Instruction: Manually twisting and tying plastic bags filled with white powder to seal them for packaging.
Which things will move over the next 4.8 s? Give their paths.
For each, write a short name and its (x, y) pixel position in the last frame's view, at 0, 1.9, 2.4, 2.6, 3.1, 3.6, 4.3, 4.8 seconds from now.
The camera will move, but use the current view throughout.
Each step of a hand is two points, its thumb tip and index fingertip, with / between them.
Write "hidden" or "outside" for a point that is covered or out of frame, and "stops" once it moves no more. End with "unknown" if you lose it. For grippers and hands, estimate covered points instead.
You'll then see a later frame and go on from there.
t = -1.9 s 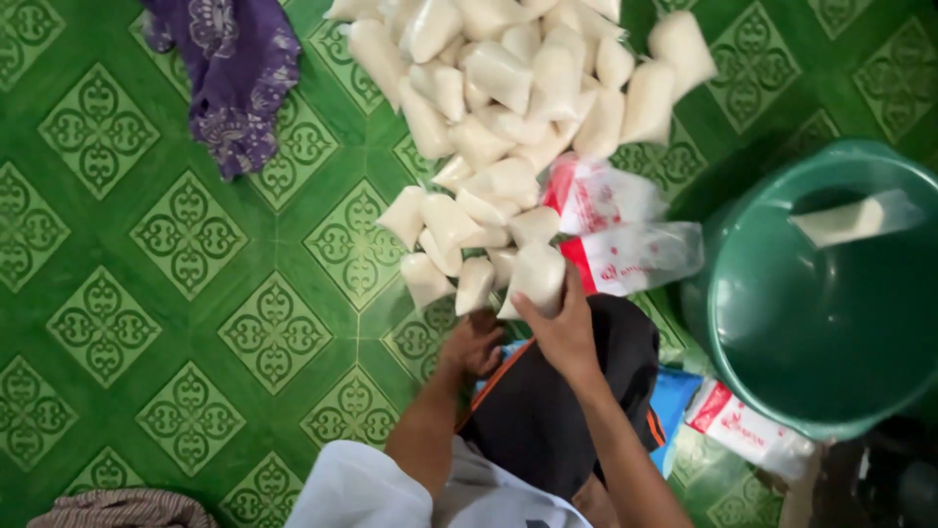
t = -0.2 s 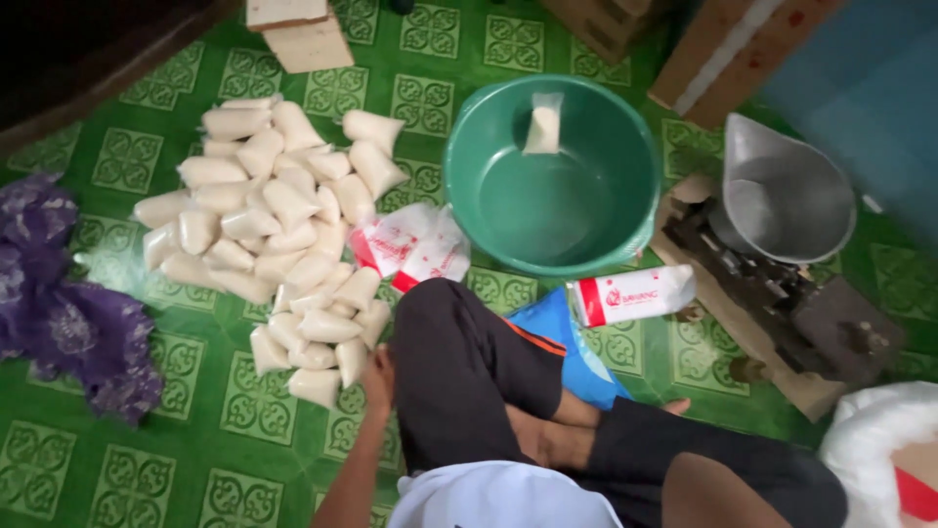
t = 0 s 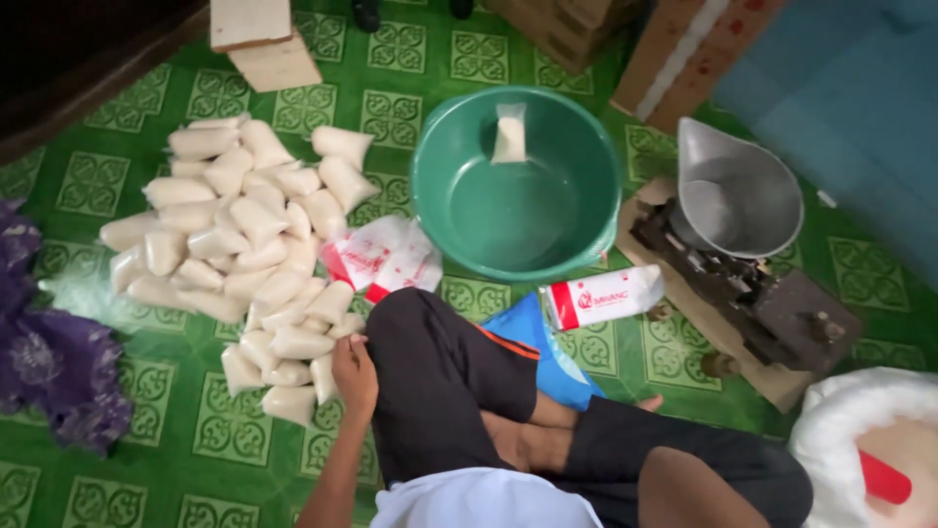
small clear plastic bag of white powder: (510, 138) (513, 133) (535, 124) (577, 133) (641, 277) (631, 341) (596, 410) (603, 407)
right hand: (713, 203)/(724, 194) (515, 132)/(524, 130) (551, 120)/(556, 120) (602, 112)/(607, 117) (665, 254)/(690, 261) (678, 415)/(732, 371) (658, 431)/(662, 448) (664, 426)/(664, 418)

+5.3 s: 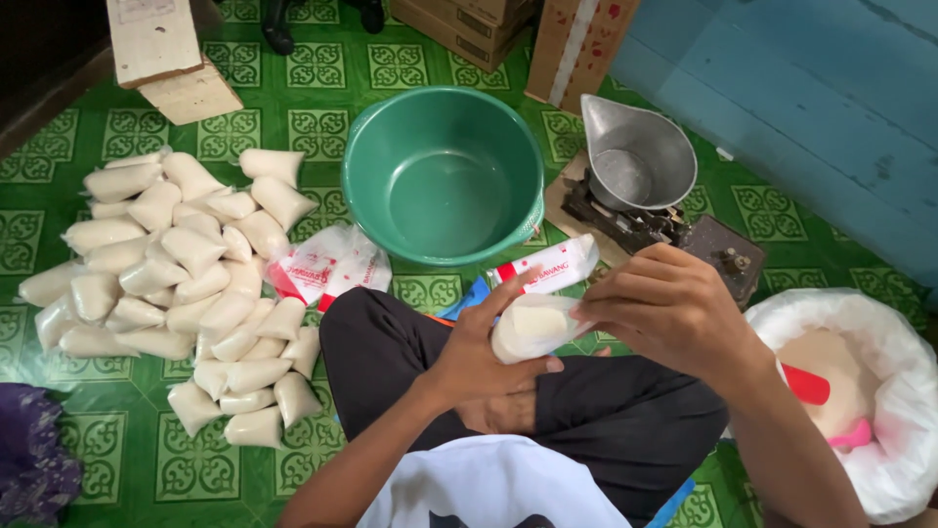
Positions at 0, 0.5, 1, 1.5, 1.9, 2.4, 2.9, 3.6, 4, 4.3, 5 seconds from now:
small clear plastic bag of white powder: (531, 330) (531, 340) (510, 337) (497, 357) (514, 392) (536, 393) (511, 318) (508, 353) (481, 338) (474, 346) (467, 375)
left hand: (559, 366)/(539, 273) (556, 371)/(547, 345) (531, 368)/(512, 355) (531, 375)/(515, 361) (542, 420)/(533, 378) (556, 421)/(554, 374) (539, 330)/(520, 309) (517, 393)/(514, 345) (501, 366)/(491, 342) (503, 363)/(491, 338) (502, 386)/(492, 374)
right hand: (576, 319)/(578, 312) (582, 338)/(593, 345) (487, 376)/(523, 285) (496, 324)/(535, 334) (514, 364)/(575, 361) (550, 361)/(616, 357) (565, 335)/(539, 301) (520, 316)/(503, 318) (519, 337)/(509, 304) (507, 316)/(512, 311) (461, 343)/(505, 347)

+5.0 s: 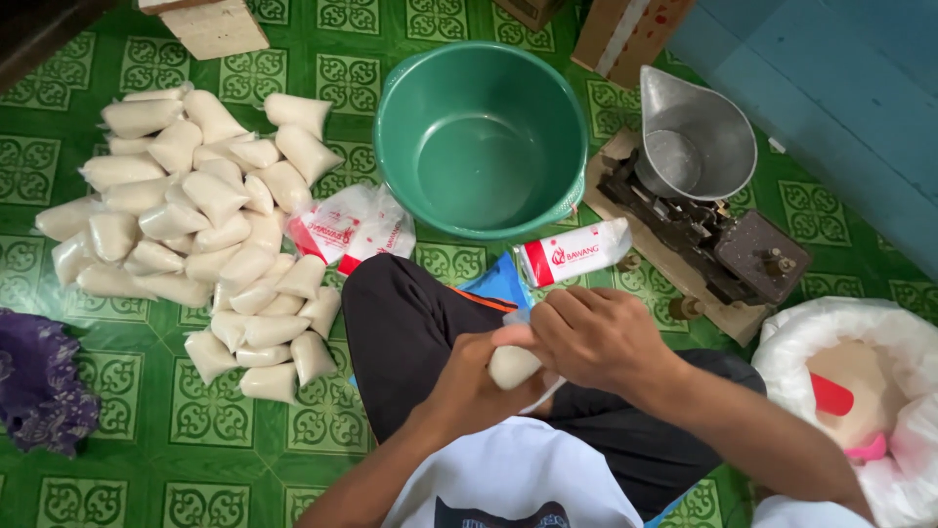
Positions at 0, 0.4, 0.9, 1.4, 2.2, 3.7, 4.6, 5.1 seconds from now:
small clear plastic bag of white powder: (514, 364) (537, 400) (439, 340) (390, 307) (381, 303) hidden (416, 358) (421, 356)
left hand: (546, 377)/(537, 363) (559, 424)/(557, 384) (472, 352)/(462, 320) (378, 294)/(379, 298) (391, 315)/(376, 269) (382, 332)/(384, 319) (383, 344)/(376, 362) (383, 348)/(374, 367)
right hand: (517, 332)/(561, 341) (551, 389)/(613, 363) (440, 347)/(475, 333) (385, 291)/(409, 281) (398, 290)/(398, 294) (416, 312)/(425, 318) (434, 342)/(447, 338) (448, 342)/(458, 334)

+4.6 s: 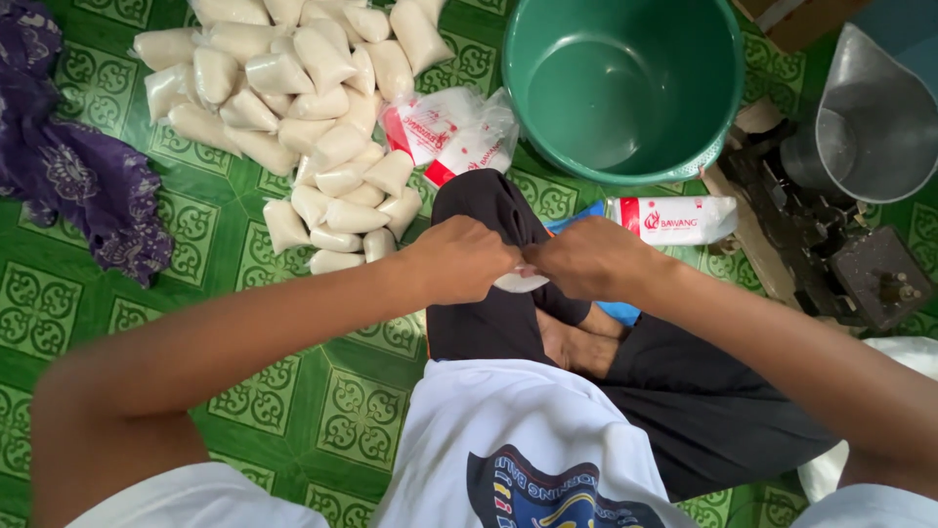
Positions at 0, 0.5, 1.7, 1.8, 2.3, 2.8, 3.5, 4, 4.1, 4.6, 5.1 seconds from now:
small clear plastic bag of white powder: (520, 280) (524, 280) (522, 271) (520, 274) (531, 250) (549, 232) (661, 214) (852, 262) (896, 305) (923, 435) (782, 322)
left hand: (492, 257)/(481, 274) (492, 261)/(478, 278) (519, 260)/(509, 291) (526, 256)/(516, 289) (532, 246)/(538, 272) (549, 238)/(550, 261) (670, 221)/(650, 248) (856, 292)/(803, 277) (889, 319)/(835, 299) outside/(887, 371) (780, 294)/(732, 278)
right hand: (542, 269)/(553, 269) (552, 273)/(562, 268) (527, 256)/(552, 279) (533, 256)/(553, 275) (543, 244)/(551, 265) (567, 235)/(562, 256) (661, 245)/(651, 251) (723, 278)/(734, 284) (761, 282)/(763, 293) outside (848, 302)/(832, 313)

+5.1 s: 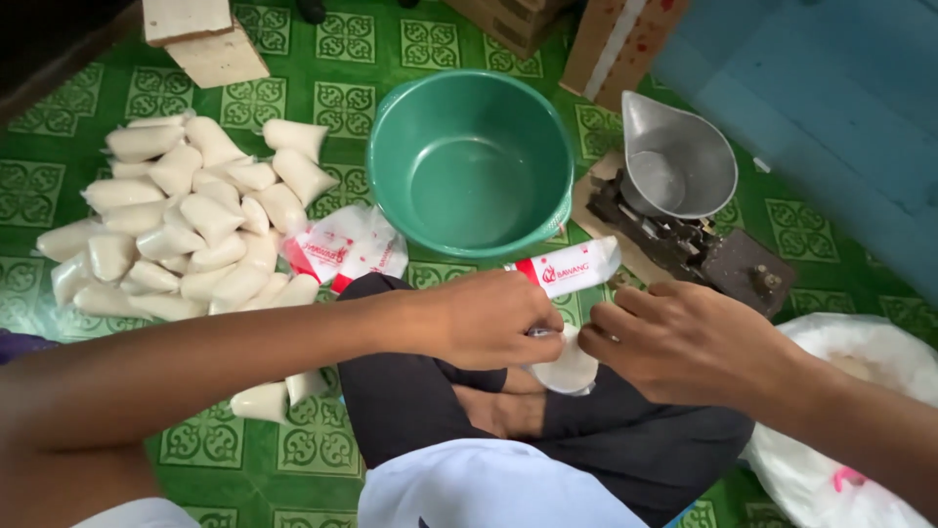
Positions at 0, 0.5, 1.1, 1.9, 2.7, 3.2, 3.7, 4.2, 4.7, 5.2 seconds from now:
small clear plastic bag of white powder: (566, 364) (554, 346) (537, 243) (505, 317) (385, 319) (369, 319) (371, 324) stops
left hand: (553, 341)/(508, 339) (554, 341)/(525, 366) (524, 315)/(518, 293) (492, 322)/(465, 325) (368, 306)/(386, 321) (367, 311)/(371, 312) (358, 308)/(352, 293) (375, 316)/(371, 310) (380, 318)/(365, 301) (375, 317)/(367, 292)
right hand: (614, 332)/(609, 344) (560, 330)/(601, 348) (520, 307)/(513, 314) (519, 319)/(539, 328) (408, 301)/(416, 317) (387, 307)/(387, 314) (385, 309)/(388, 285) (383, 309)/(383, 306) (389, 312)/(383, 311) (384, 313)/(382, 315)

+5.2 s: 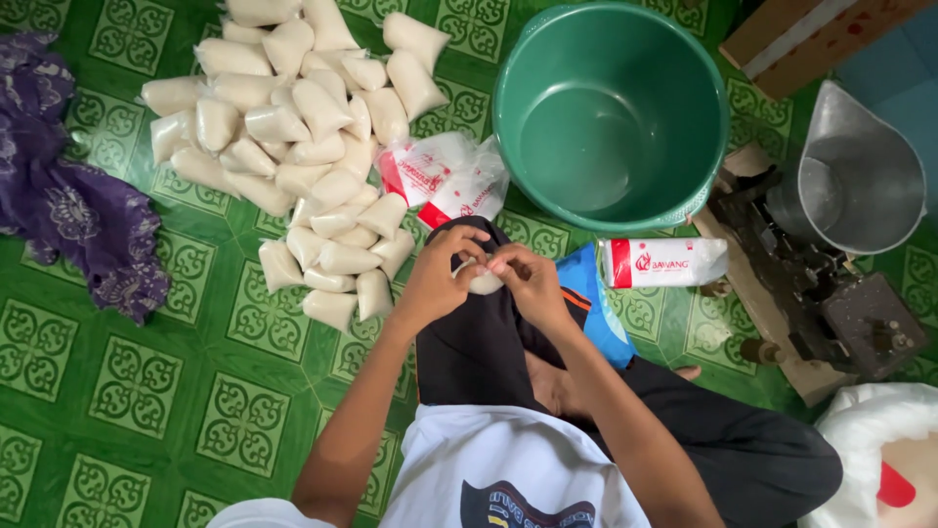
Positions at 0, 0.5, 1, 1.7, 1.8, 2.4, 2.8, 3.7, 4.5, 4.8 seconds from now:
left hand: (488, 266)/(487, 239) (486, 277)/(486, 241) (486, 274)/(486, 254) (490, 274)/(483, 269) (489, 270)/(482, 269) (454, 260)/(454, 265) (481, 272)/(480, 250) (472, 262)/(464, 275) (477, 260)/(478, 265) (482, 265)/(476, 264)
right hand: (492, 262)/(489, 263) (492, 268)/(488, 273) (492, 272)/(497, 271) (489, 275)/(498, 277) (490, 270)/(497, 274) (502, 277)/(499, 288) (499, 272)/(492, 273) (495, 277)/(506, 284) (482, 263)/(493, 271) (488, 266)/(491, 258)

